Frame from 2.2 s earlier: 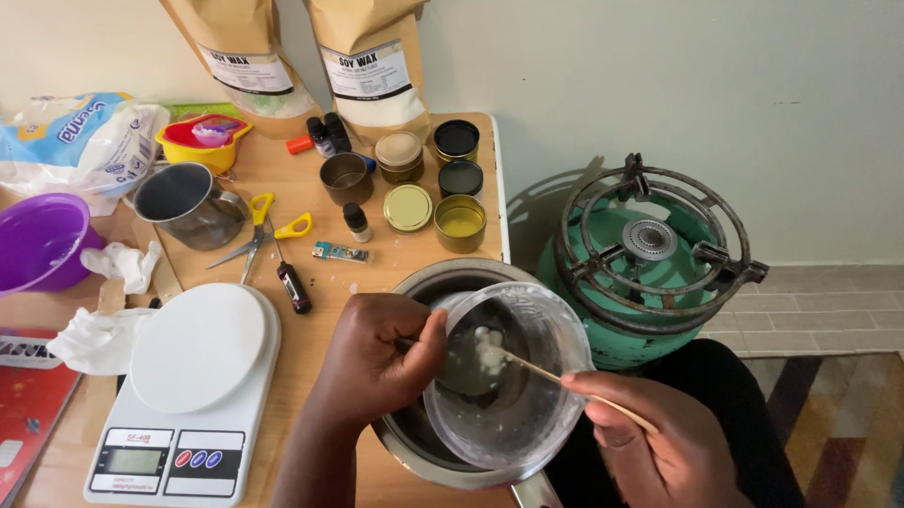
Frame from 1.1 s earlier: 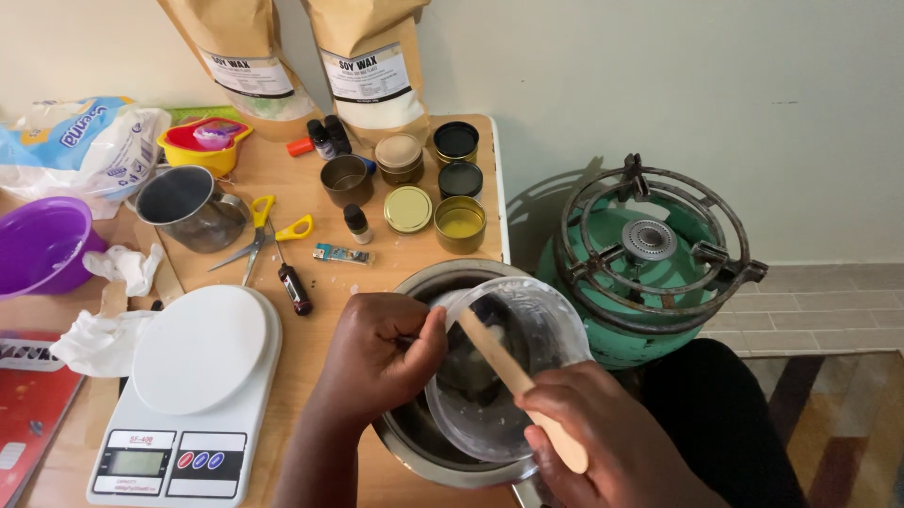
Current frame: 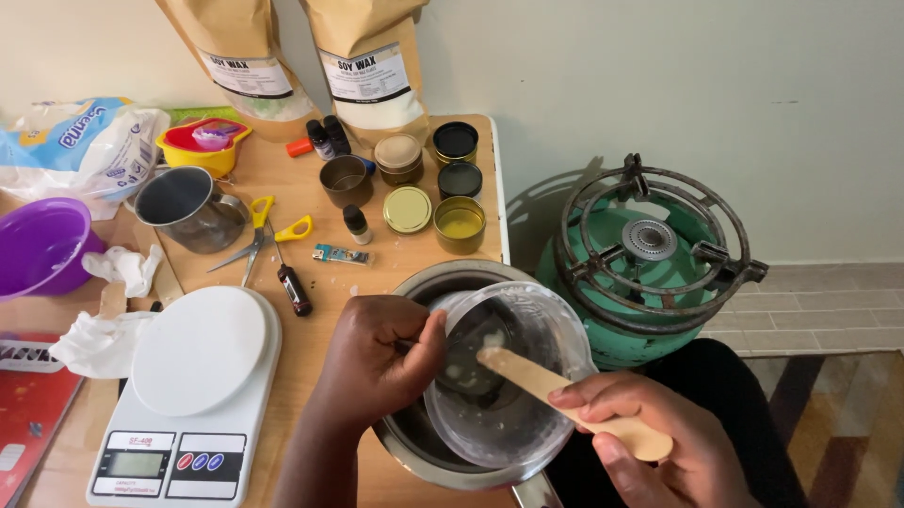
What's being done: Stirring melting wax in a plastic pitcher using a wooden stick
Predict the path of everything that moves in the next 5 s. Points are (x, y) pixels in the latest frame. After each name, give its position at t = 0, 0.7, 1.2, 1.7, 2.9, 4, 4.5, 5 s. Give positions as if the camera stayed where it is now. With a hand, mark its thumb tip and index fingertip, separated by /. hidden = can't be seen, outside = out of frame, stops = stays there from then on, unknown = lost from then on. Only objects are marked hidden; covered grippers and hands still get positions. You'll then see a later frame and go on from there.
flat wooden stirring stick: (573, 401) (560, 408) (575, 404) (609, 415) (578, 415) (589, 383) (526, 414) (565, 403)
right hand: (603, 438)/(585, 424) (584, 442)/(574, 433) (608, 441)/(592, 431) (651, 446)/(633, 445) (604, 436)/(591, 444) (619, 433)/(601, 418) (556, 438)/(525, 407) (574, 424)/(552, 410)

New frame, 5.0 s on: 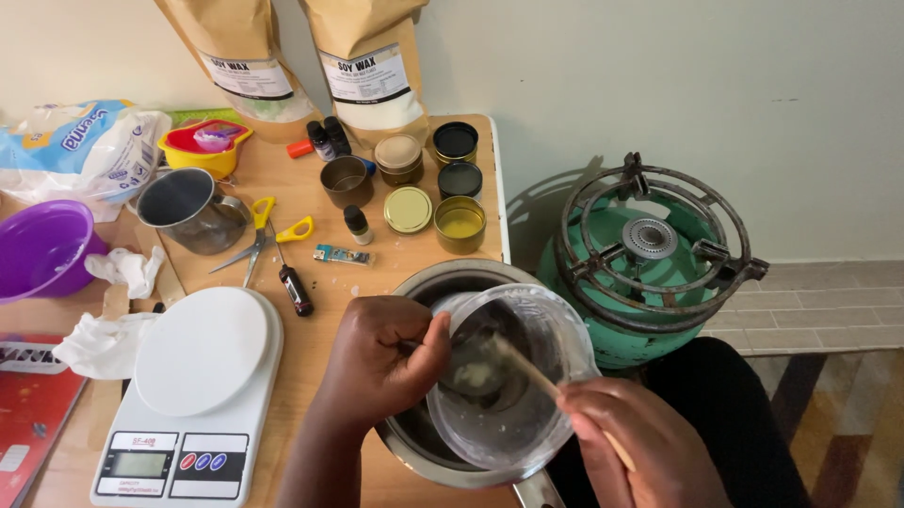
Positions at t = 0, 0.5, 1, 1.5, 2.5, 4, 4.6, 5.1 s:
flat wooden stirring stick: (565, 401) (559, 378) (519, 403) (533, 377) (537, 380) (545, 367) (570, 376) (572, 395)
right hand: (574, 422)/(552, 408) (601, 400)/(566, 376) (536, 465)/(519, 434) (548, 446)/(522, 415) (546, 455)/(527, 423) (573, 446)/(554, 413) (610, 416)/(584, 378) (608, 420)/(584, 377)

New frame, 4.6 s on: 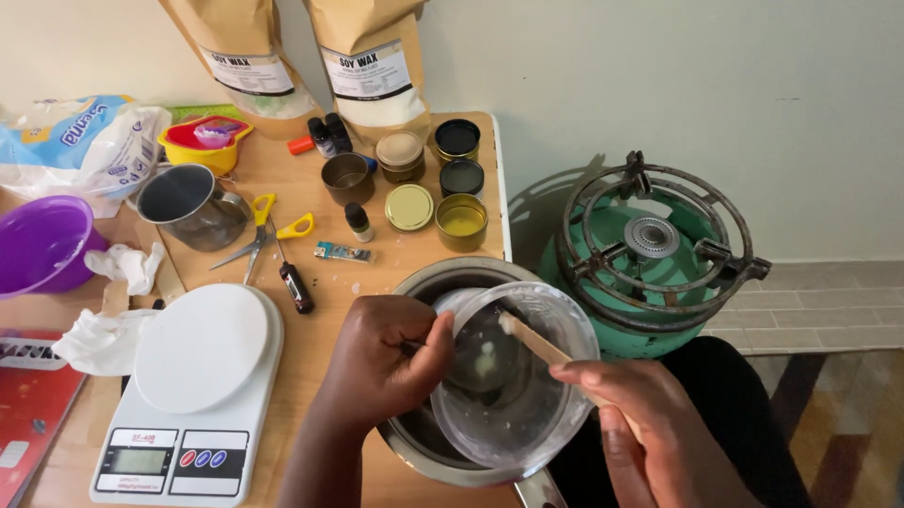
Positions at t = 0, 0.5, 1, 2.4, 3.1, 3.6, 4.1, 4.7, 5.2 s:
flat wooden stirring stick: (573, 375) (575, 395) (528, 403) (552, 419) (521, 450) (546, 383) (539, 421) (547, 383) (546, 419)
right hand: (614, 416)/(587, 378) (611, 420)/(587, 377) (552, 445)/(532, 432) (576, 457)/(556, 442) outside (567, 467)/(532, 408) outside/(531, 449) (557, 453)/(539, 421) (583, 453)/(536, 425)

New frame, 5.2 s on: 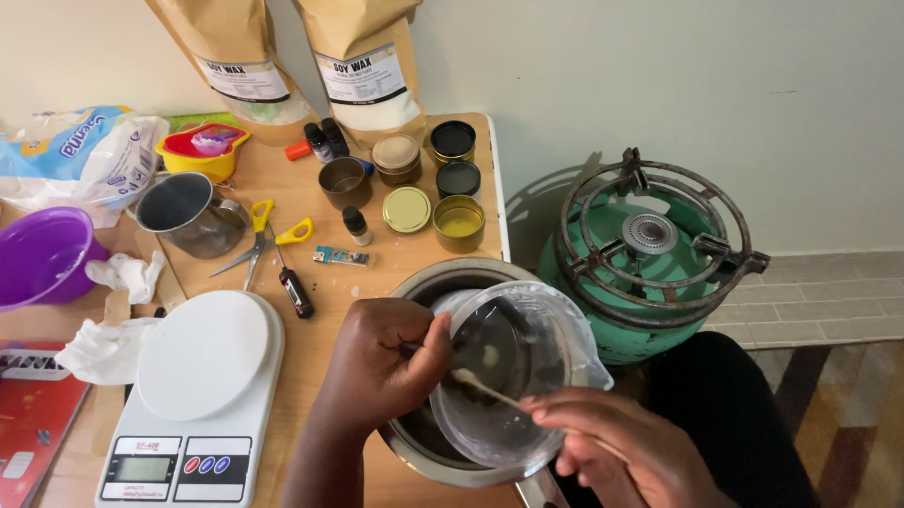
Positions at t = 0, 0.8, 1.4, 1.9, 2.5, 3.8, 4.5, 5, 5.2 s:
flat wooden stirring stick: (542, 416) (565, 373) (575, 403) (540, 391) (529, 431) (552, 375) (549, 395) (530, 397) (530, 420)
right hand: (579, 449)/(533, 422) (581, 417)/(561, 395) (616, 410)/(576, 399) (561, 448)/(538, 430) (544, 489)/(523, 450) (579, 437)/(564, 421) (579, 442)/(559, 422) (542, 453)/(536, 441) (557, 465)/(538, 431)

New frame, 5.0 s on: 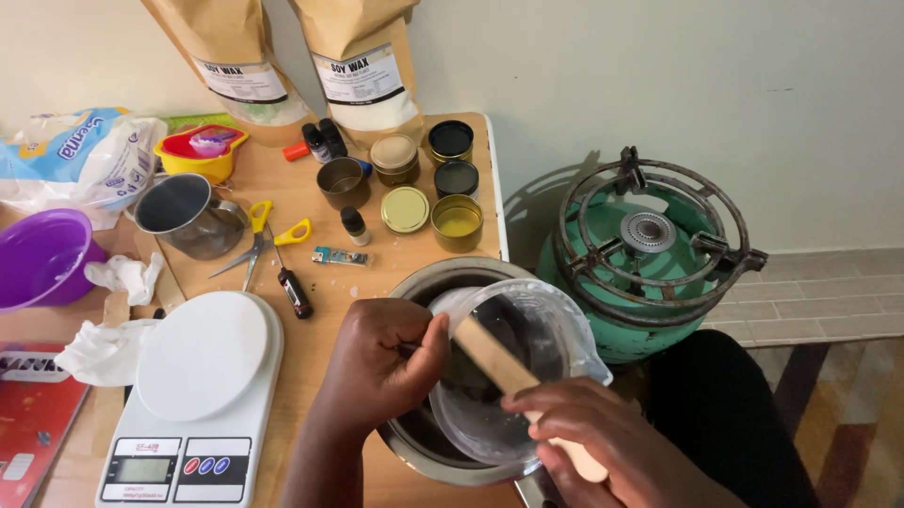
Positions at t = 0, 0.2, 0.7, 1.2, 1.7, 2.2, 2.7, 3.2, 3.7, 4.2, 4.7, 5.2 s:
flat wooden stirring stick: (528, 395) (528, 418) (566, 365) (577, 383) (547, 372) (550, 400) (531, 387) (557, 389) (537, 397) (555, 381) (521, 403) (550, 384)
right hand: (540, 450)/(534, 438) (556, 462)/(536, 429) (605, 396)/(573, 384) (629, 390)/(598, 388) (575, 436)/(552, 408) (588, 429)/(562, 414) (543, 458)/(539, 435) (591, 429)/(581, 406) (573, 454)/(551, 429) (599, 419)/(571, 396) (566, 481)/(530, 444) (580, 459)/(560, 432)

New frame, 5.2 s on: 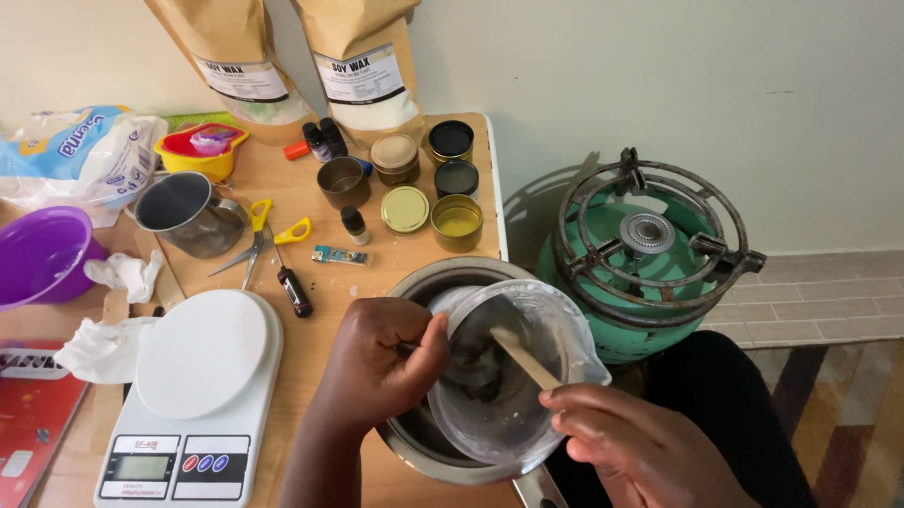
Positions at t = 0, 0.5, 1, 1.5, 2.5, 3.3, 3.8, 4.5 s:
flat wooden stirring stick: (549, 384) (547, 368) (532, 365) (550, 409) (572, 407) (596, 396) (579, 386) (583, 390)
right hand: (579, 459)/(558, 432) (578, 424)/(560, 379) (571, 427)/(535, 390) (586, 451)/(549, 441) (596, 437)/(588, 434) (628, 438)/(616, 429) (610, 412)/(599, 420) (627, 383)/(596, 392)

